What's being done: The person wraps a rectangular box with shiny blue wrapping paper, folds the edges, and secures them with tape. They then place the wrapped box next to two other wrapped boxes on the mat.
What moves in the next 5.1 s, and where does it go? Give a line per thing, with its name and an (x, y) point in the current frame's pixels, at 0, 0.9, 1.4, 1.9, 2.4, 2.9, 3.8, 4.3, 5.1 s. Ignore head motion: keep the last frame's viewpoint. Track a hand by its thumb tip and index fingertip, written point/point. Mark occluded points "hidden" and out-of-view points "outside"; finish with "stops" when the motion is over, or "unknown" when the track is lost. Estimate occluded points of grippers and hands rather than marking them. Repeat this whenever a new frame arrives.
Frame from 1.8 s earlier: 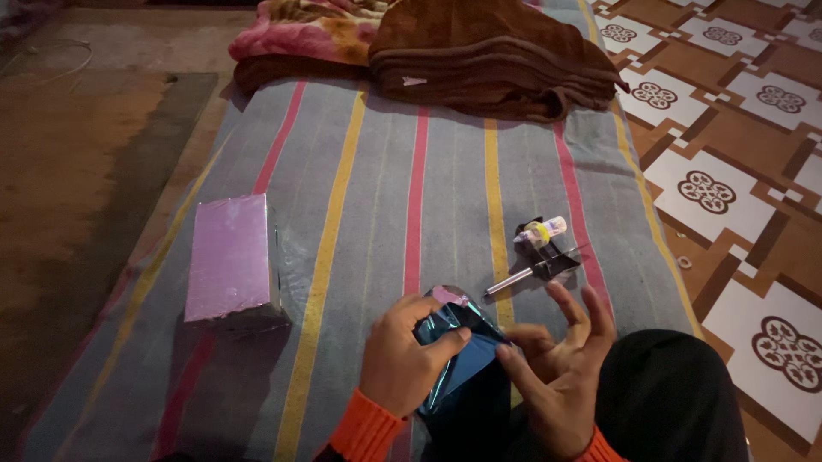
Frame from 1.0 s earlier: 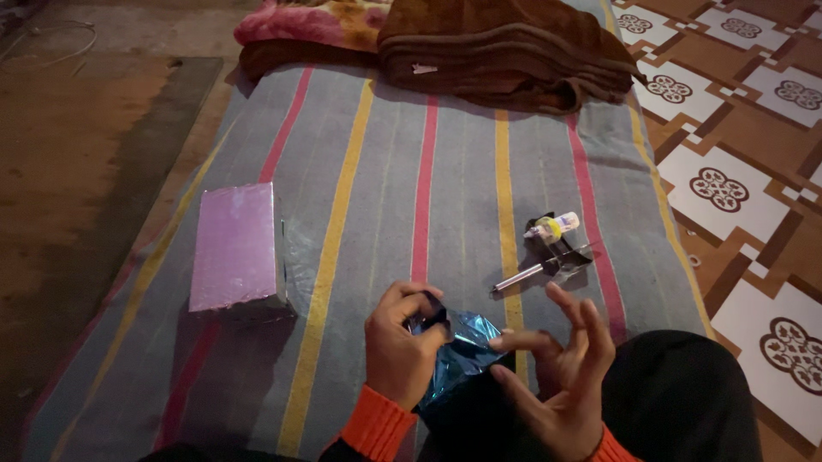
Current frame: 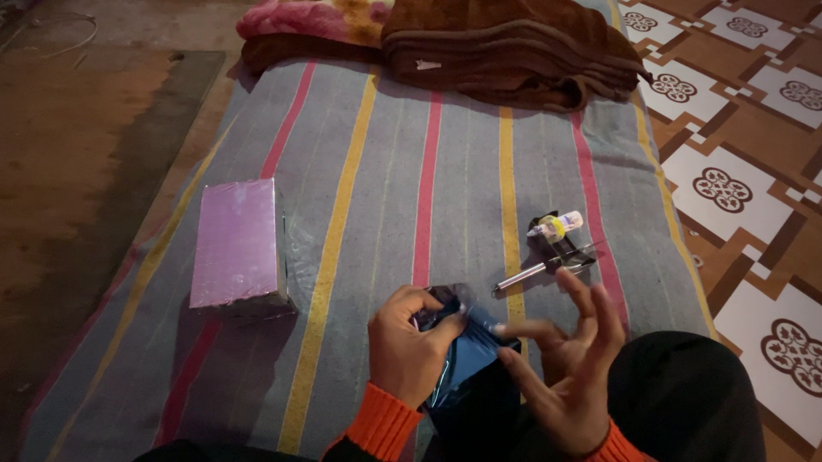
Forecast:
box wrapped in shiny blue paper: (470, 363) (457, 365) (451, 367) (451, 361) (454, 352) (448, 343) (449, 349) (450, 352) (469, 358)
left hand: (460, 318)/(450, 319) (414, 274)/(412, 297) (417, 311)/(425, 314) (427, 325)/(415, 261) (470, 401)/(460, 363) (487, 389)/(474, 344) (485, 383)/(470, 366) (487, 382)/(472, 373) (506, 388)/(492, 385)
right hand: (506, 355)/(595, 284) (493, 373)/(549, 342) (490, 376)/(548, 339) (489, 376)/(546, 342) (489, 376)/(549, 339) (491, 376)/(556, 345) (489, 376)/(559, 340) (489, 381)/(568, 331) (545, 394)/(534, 394)

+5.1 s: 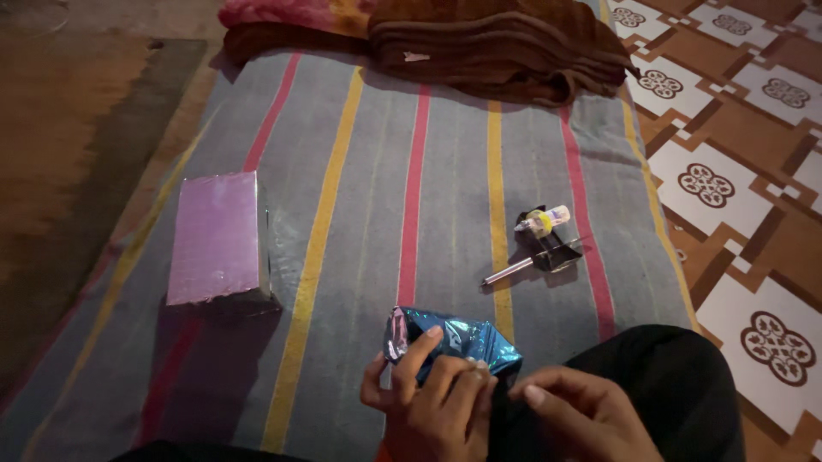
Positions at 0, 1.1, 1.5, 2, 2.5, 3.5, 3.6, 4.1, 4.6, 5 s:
left hand: (495, 384)/(481, 381) (510, 398)/(508, 378) (516, 401)/(505, 381) (507, 397)/(504, 367) (508, 395)/(509, 384) (502, 389)/(499, 391) (503, 388)/(501, 388) (505, 389)/(499, 385) (506, 395)/(501, 378) (514, 396)/(512, 368)
right hand: (534, 390)/(523, 390) (528, 380)/(524, 390) (534, 381)/(527, 389) (543, 406)/(538, 395) (528, 400)/(518, 404) (533, 398)/(539, 420) (547, 384)/(538, 408) (533, 403)/(530, 411) (542, 385)/(534, 395) (532, 385)/(519, 390)

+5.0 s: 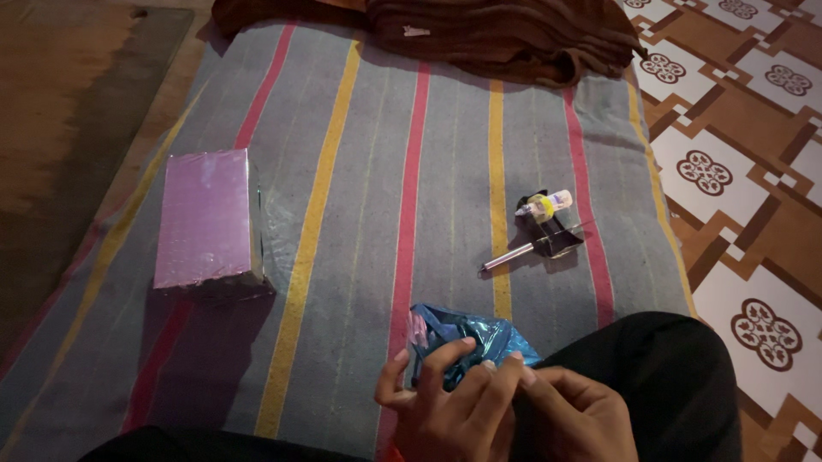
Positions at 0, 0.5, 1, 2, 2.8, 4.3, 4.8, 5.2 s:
box wrapped in shiny blue paper: (470, 350) (469, 352) (463, 350) (465, 347) (477, 334) (450, 324) (457, 324) (459, 327)
left hand: (517, 390)/(515, 362) (510, 392)/(507, 369) (509, 386)/(503, 363) (514, 380)/(497, 360) (450, 365)/(385, 296) (446, 340)/(398, 310) (435, 335)/(416, 318) (430, 334)/(420, 321)
right hand: (533, 377)/(519, 382) (530, 374)/(515, 382) (526, 376)/(512, 385) (528, 389)/(529, 381) (504, 373)/(547, 255) (455, 332)/(470, 310) (472, 307)/(470, 272) (449, 335)/(480, 219)

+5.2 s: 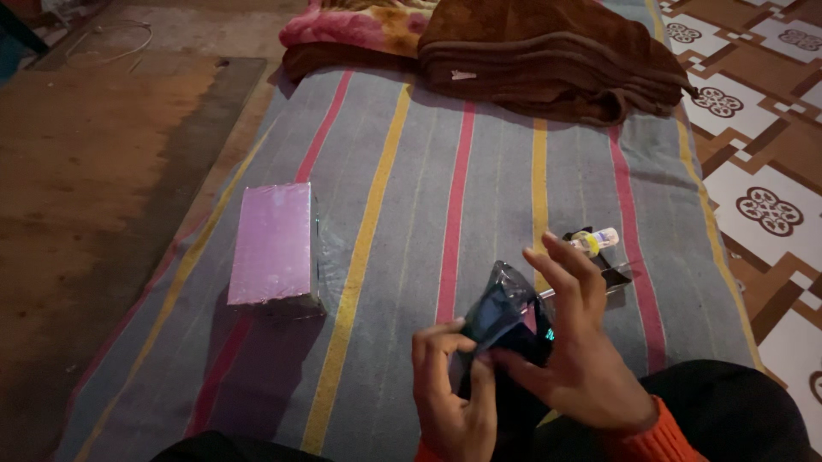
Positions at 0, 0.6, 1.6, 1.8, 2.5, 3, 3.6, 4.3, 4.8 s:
left hand: (478, 358)/(469, 345) (472, 357)/(463, 349) (475, 350)/(474, 331) (476, 349)/(473, 331) (476, 355)/(471, 348) (483, 355)/(478, 339) (485, 357)/(486, 337) (490, 364)/(478, 338) (476, 350)/(470, 333)
right hand: (498, 360)/(532, 250) (494, 360)/(534, 254) (500, 349)/(544, 254) (492, 357)/(547, 253) (499, 348)/(546, 249) (498, 344)/(553, 249) (509, 349)/(496, 306) (522, 348)/(506, 325) (497, 346)/(495, 333)

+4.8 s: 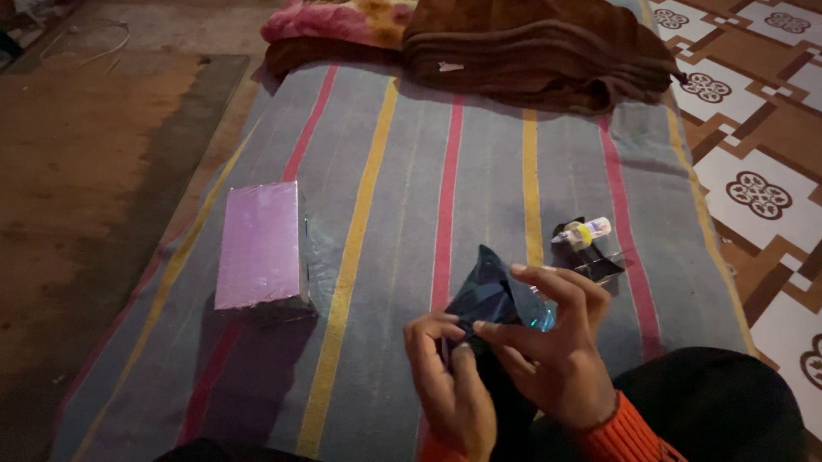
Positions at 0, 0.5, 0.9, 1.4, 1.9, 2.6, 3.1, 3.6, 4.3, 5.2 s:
box wrapped in shiny blue paper: (498, 334) (496, 333) (496, 333) (500, 334) (501, 341) (499, 342) (505, 347) (508, 360) (519, 367) (521, 359)
left hand: (464, 347)/(458, 330) (461, 349)/(455, 335) (454, 334)/(454, 337) (466, 336)/(469, 309) (472, 336)/(484, 308) (472, 344)/(459, 330) (480, 356)/(493, 349) (480, 377)/(500, 365) (481, 370)/(509, 369) (498, 370)/(500, 353)
right hand: (485, 343)/(482, 330) (492, 338)/(488, 325) (488, 341)/(488, 330) (498, 349)/(494, 333) (505, 353)/(497, 313) (487, 343)/(531, 267) (561, 373)/(586, 324) (535, 402)/(564, 360) (528, 396)/(550, 395) (528, 396)/(554, 394)

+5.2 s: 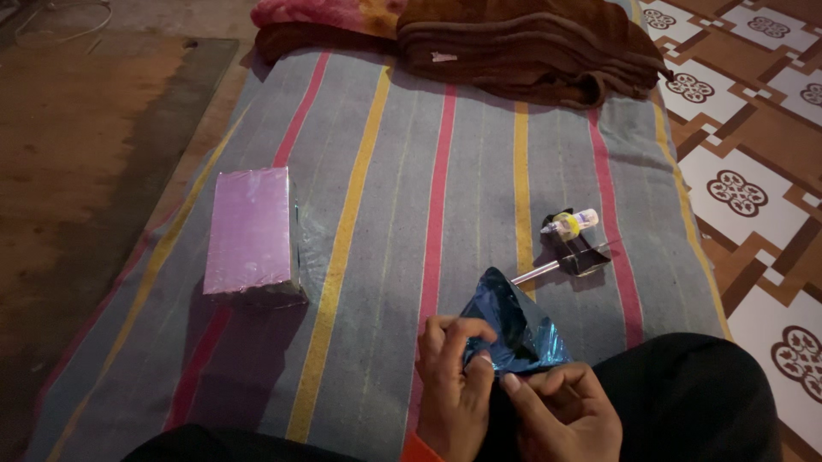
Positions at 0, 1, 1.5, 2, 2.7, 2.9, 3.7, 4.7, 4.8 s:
box wrapped in shiny blue paper: (509, 346) (510, 348) (506, 340) (496, 335) (500, 336) (499, 335) (494, 334) (489, 339) (488, 338)
left hand: (486, 358)/(488, 341) (482, 361)/(488, 352) (498, 382)/(484, 349) (499, 371)/(478, 329) (504, 376)/(479, 327) (506, 371)/(479, 326) (502, 360)/(444, 305) (464, 295)/(465, 298) (463, 297)/(465, 298)
right hand: (515, 382)/(541, 380) (512, 383)/(544, 386) (533, 371)/(560, 361) (554, 341)/(546, 311) (539, 337)/(532, 314) (540, 339)/(532, 313) (537, 335)/(525, 311) (496, 316)/(484, 296) (495, 316)/(488, 306)

